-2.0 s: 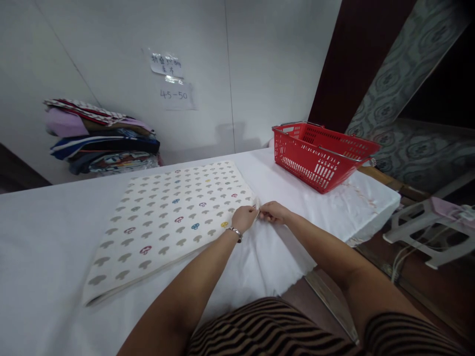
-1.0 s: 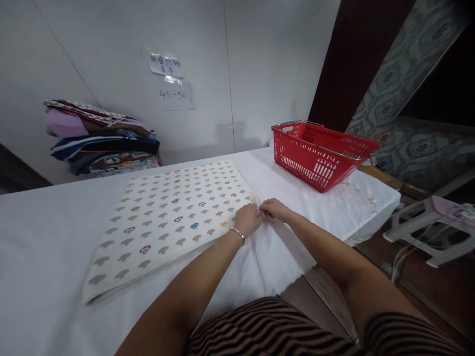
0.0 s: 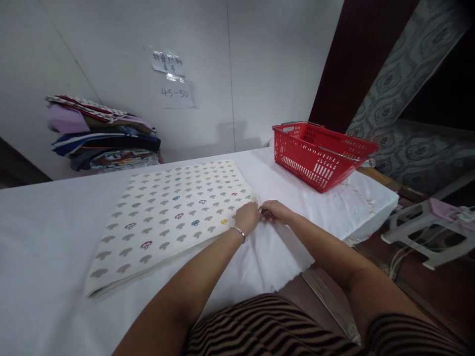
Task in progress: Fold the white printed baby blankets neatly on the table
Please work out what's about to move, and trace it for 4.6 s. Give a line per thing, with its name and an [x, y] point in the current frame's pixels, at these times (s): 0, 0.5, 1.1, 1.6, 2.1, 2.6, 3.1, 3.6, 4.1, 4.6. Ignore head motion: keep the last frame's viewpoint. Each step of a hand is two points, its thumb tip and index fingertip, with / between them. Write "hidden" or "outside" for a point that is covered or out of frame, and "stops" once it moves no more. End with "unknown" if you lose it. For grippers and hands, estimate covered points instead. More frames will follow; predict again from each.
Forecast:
white mushroom-print baby blanket: [174, 207] [175, 207] [180, 208] [182, 207] [186, 205] stops
left hand: [256, 211]/[257, 211] [260, 214]/[260, 209] [243, 223]/[247, 219] [207, 234]/[216, 230] [198, 244]/[210, 232] [194, 245]/[205, 237] [199, 243]/[207, 239] [201, 242]/[210, 238] stops
right hand: [259, 207]/[260, 211] [257, 204]/[259, 210] [261, 207]/[261, 212] [261, 210]/[264, 213] [262, 210]/[267, 210] [233, 233]/[227, 233] [232, 230]/[225, 228] [231, 229]/[226, 230] [229, 232]/[223, 232] [232, 235]/[227, 238]

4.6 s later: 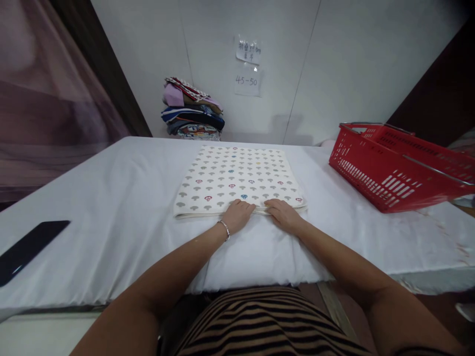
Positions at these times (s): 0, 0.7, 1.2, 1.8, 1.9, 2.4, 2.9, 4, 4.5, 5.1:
left hand: [248, 211]/[252, 211] [258, 208]/[256, 212] [258, 215]/[259, 213] [255, 196]/[253, 199] [254, 194]/[253, 198] [249, 209]/[248, 208] [222, 213]/[236, 210] [220, 217]/[229, 211] [197, 212]/[203, 211] [170, 218]/[184, 213]
right hand: [272, 214]/[267, 215] [273, 214]/[268, 216] [273, 215]/[268, 216] [272, 215]/[268, 217] [273, 215]/[267, 217] [272, 216]/[267, 217] [273, 214]/[268, 214] [252, 213]/[245, 212] [250, 217]/[243, 218] [248, 218]/[239, 216]

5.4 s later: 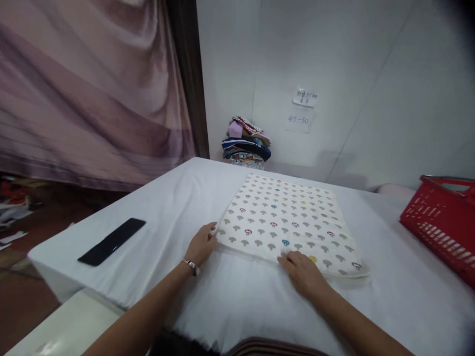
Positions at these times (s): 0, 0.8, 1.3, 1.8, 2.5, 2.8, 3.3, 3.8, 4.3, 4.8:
white mushroom-print baby blanket: [290, 217] [287, 214] [280, 212] [278, 212] stops
left hand: [213, 236]/[217, 225] [223, 230]/[224, 220] [271, 256]/[274, 257] stops
right hand: [287, 265]/[279, 262] [284, 264]/[278, 261] [301, 266]/[293, 258] [369, 263]/[367, 269] [367, 266]/[362, 271] [365, 270]/[364, 272] [367, 268]/[365, 270] [367, 264]/[369, 263] stops

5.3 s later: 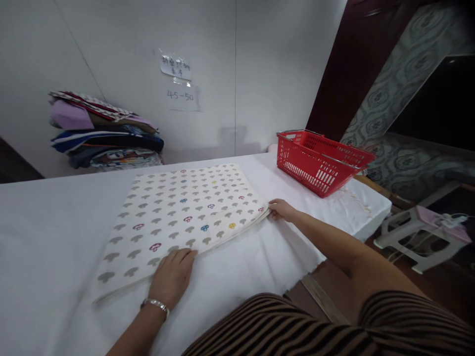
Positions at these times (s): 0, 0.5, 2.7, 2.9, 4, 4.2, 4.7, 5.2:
white mushroom-print baby blanket: [183, 209] [183, 208] [193, 206] stops
left hand: [190, 261]/[196, 253] [190, 261]/[196, 253] [211, 200]/[208, 194] [209, 199]/[205, 193] [231, 212]/[232, 201] [243, 243]/[247, 222] [244, 245]/[247, 223] [242, 248]/[247, 227]

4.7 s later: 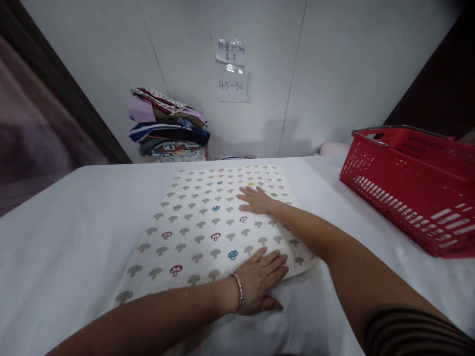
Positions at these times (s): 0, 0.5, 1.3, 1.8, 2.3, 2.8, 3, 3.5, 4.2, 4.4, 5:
left hand: [284, 313]/[291, 270] [279, 305]/[289, 271] [287, 317]/[293, 271] [283, 310]/[292, 270] [277, 283]/[288, 278] unknown
right hand: [240, 207]/[236, 195] [257, 183]/[259, 177] [246, 217]/[244, 203] [224, 191]/[228, 183] [221, 181]/[229, 174] [210, 183]/[218, 175] [200, 195]/[204, 185] [240, 214]/[242, 201] [318, 226]/[312, 216] [326, 255]/[315, 244] [306, 276]/[297, 265]

